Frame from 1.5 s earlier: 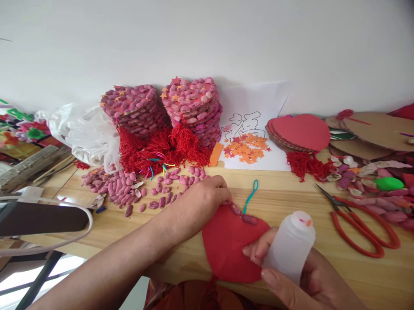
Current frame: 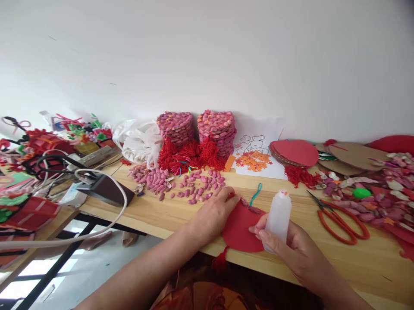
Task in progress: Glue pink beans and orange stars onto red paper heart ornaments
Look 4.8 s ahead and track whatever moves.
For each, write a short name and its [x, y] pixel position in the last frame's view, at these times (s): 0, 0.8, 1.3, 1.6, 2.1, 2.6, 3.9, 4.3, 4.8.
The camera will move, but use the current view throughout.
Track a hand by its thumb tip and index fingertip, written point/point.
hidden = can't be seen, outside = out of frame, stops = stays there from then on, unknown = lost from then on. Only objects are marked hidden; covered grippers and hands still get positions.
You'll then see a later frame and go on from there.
left hand: [230, 206]/[241, 199] [233, 191]/[238, 196] [234, 191]/[240, 197] [225, 192]/[240, 190] [228, 203]/[241, 199] stops

